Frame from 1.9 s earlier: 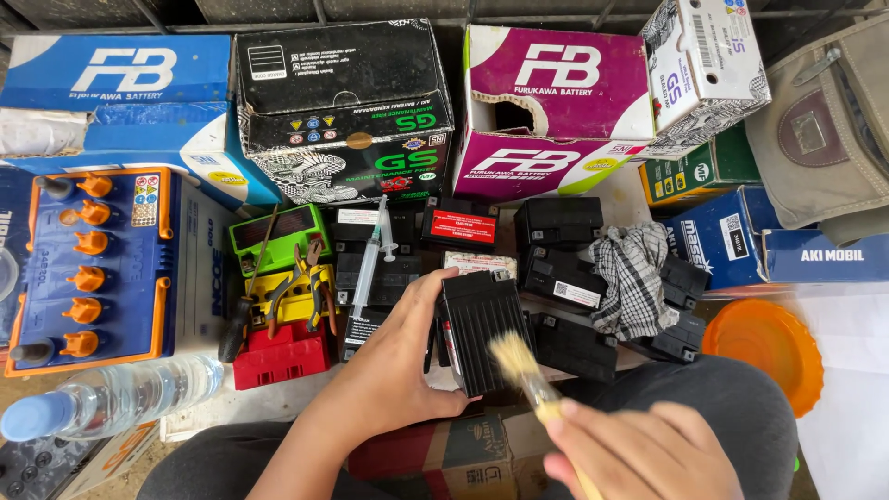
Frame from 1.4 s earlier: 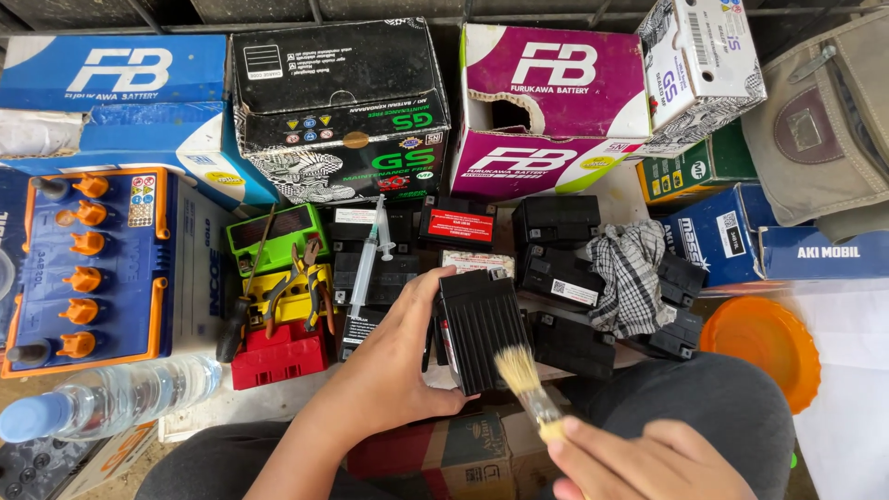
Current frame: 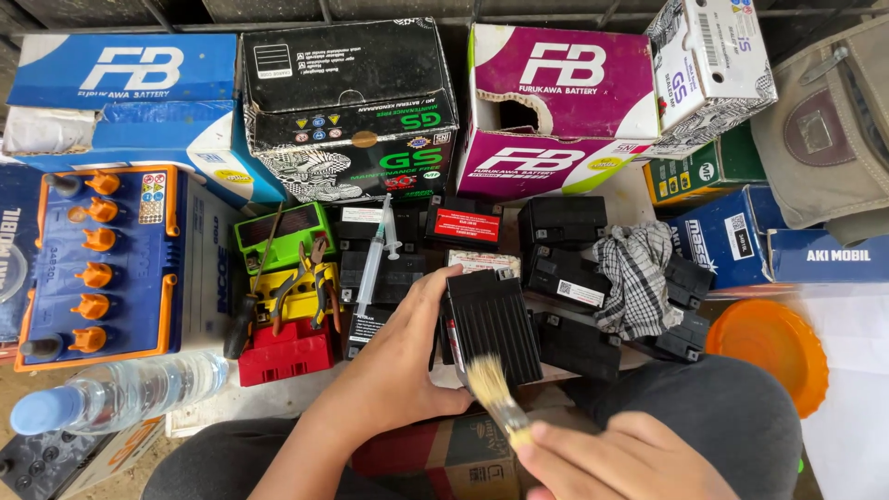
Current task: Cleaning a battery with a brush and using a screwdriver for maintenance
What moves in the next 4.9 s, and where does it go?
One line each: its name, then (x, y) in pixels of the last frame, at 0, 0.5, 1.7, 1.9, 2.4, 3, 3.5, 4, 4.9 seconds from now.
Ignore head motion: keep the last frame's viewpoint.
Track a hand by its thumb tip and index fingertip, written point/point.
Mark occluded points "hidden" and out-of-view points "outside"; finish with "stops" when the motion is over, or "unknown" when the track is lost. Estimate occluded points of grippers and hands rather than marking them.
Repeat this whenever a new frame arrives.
wooden paintbrush with red tip: (525, 444) (509, 404) (597, 345) (596, 323) (587, 402) (568, 442) (562, 416) (598, 362) (533, 409)
right hand: (531, 487)/(525, 441) (497, 435)/(494, 398) (584, 341)/(570, 328) (586, 319)/(575, 303) (570, 396)/(569, 373) (568, 434)/(559, 419) (550, 410)/(542, 396) (578, 372)/(579, 339) (511, 414)/(509, 386)

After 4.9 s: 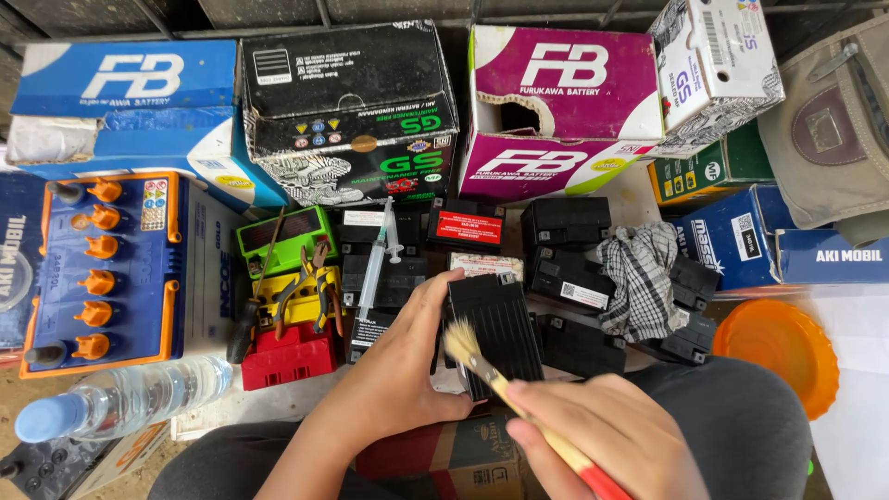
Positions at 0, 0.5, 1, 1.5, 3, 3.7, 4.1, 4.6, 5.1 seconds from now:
wooden paintbrush with red tip: (535, 415) (545, 363) (565, 373) (602, 433) (572, 349) (569, 359) (599, 375) (620, 358) (609, 324)
right hand: (513, 420)/(511, 392) (532, 372)/(526, 339) (554, 379)/(547, 353) (586, 435)/(574, 409) (558, 353)/(551, 328) (551, 367)/(542, 339) (583, 387)/(558, 359) (611, 368)/(581, 352) (607, 329)/(585, 316)

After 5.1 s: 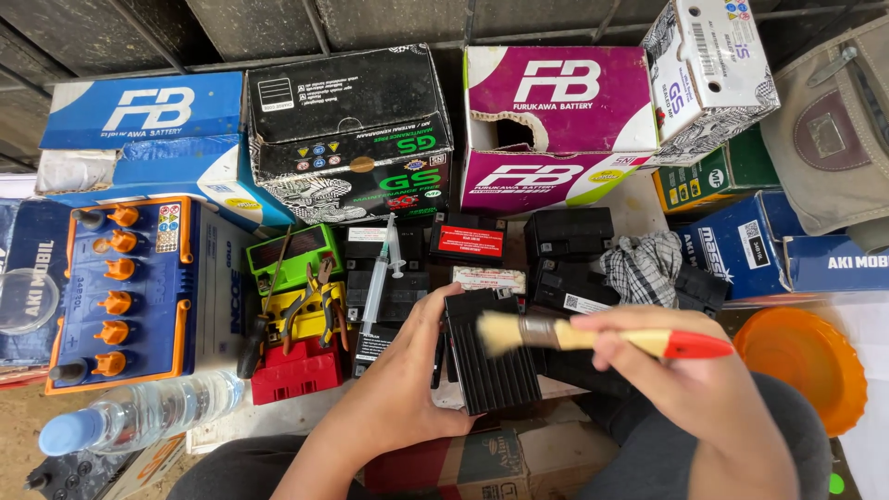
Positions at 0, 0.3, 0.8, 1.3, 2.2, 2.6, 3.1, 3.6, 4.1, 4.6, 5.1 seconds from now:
wooden paintbrush with red tip: (603, 337) (592, 378) (612, 373) (607, 360) (607, 334) (573, 356) (580, 339) (574, 381) (580, 334) (559, 368) (578, 341)
right hand: (601, 343)/(579, 329) (590, 383)/(567, 375) (615, 372)/(591, 367) (615, 352)/(587, 351) (625, 332)/(595, 324) (581, 357)/(551, 347) (584, 340)/(560, 328) (572, 381)/(546, 379) (584, 341)/(562, 321) (556, 373)/(533, 361) (586, 347)/(562, 330)

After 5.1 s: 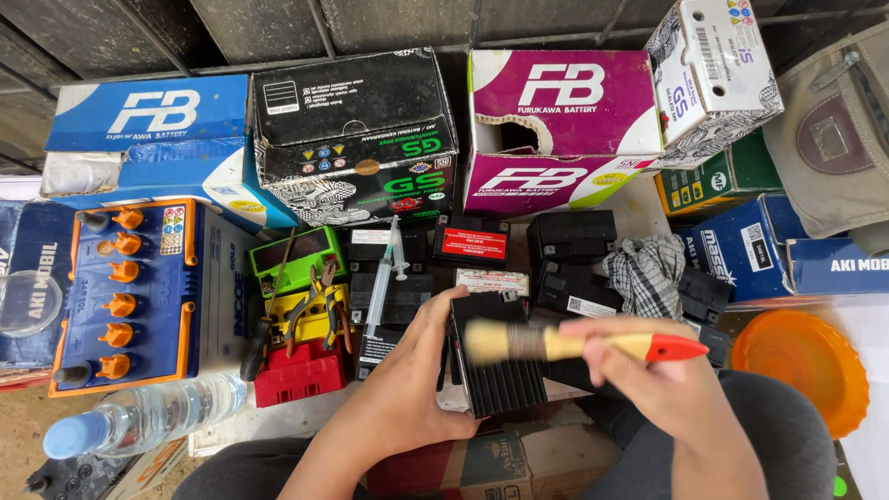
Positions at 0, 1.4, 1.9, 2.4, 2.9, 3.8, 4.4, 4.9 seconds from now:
wooden paintbrush with red tip: (583, 343) (622, 335) (616, 356) (636, 320) (612, 316) (617, 369) (611, 329) (595, 379)
right hand: (591, 350)/(566, 332) (628, 333)/(602, 325) (623, 350)/(593, 346) (669, 322)/(632, 308) (623, 305)/(594, 304) (622, 359)/(595, 363) (606, 326)/(588, 313) (565, 406)/(551, 359)

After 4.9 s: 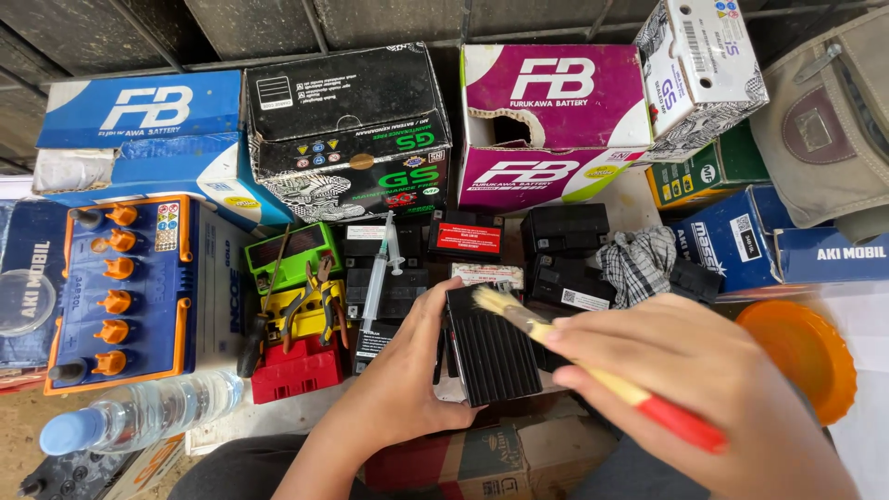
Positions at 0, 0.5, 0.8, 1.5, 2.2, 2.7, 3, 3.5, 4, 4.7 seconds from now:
wooden paintbrush with red tip: (589, 361) (570, 416) (528, 405) (523, 475) (515, 460) (498, 393) (509, 449) (491, 403) (526, 470) (498, 454)
right hand: (561, 389)/(546, 343) (547, 454)/(530, 396) (515, 438)/(502, 406) outside/(539, 475) (561, 496)/(515, 464) (481, 416)/(483, 381) (544, 487)/(510, 455) (482, 430)/(481, 400) outside/(532, 470) (515, 476)/(498, 455)

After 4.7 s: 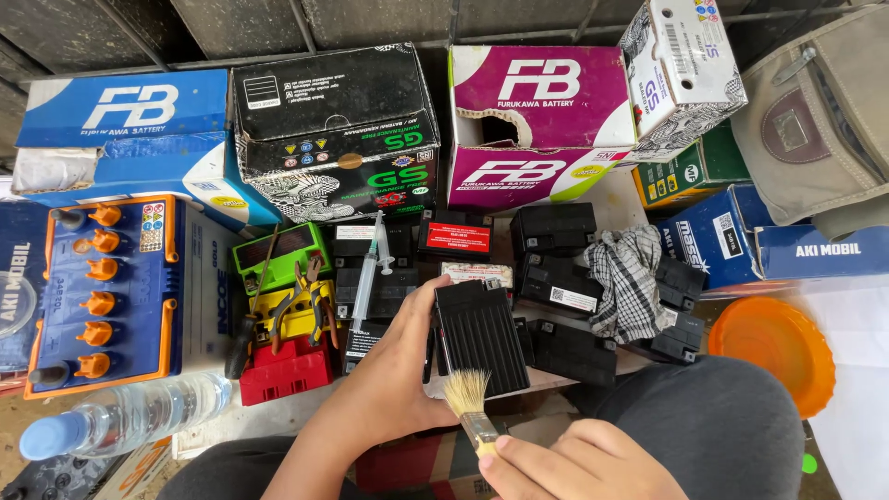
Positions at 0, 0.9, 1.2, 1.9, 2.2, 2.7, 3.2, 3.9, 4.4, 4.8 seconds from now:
wooden paintbrush with red tip: (489, 451) (544, 397) (542, 409) (545, 398) (640, 449) (586, 297) (606, 304) (570, 386) (570, 368) (553, 363)
small black ribbed battery with red print: (481, 342) (479, 341) (479, 340) (480, 341) (483, 341) (449, 311) (437, 340) (415, 341) (416, 344) (430, 348)
left hand: (477, 414)/(449, 279) (471, 408)/(450, 279) (471, 409)/(451, 277) (484, 417)/(450, 279) (501, 410)/(445, 273) (470, 374)/(426, 265) (366, 333)/(442, 301) (338, 312)/(415, 290) (344, 309)/(417, 294) (366, 309)/(438, 309)
right hand: (506, 473)/(489, 452) (531, 421)/(525, 379) (543, 436)/(535, 407) (536, 425)/(528, 379) (625, 479)/(590, 431) (610, 301)/(583, 285) (612, 305)/(591, 284) (571, 393)/(543, 382) (578, 370)/(549, 358) (562, 368)/(537, 352)

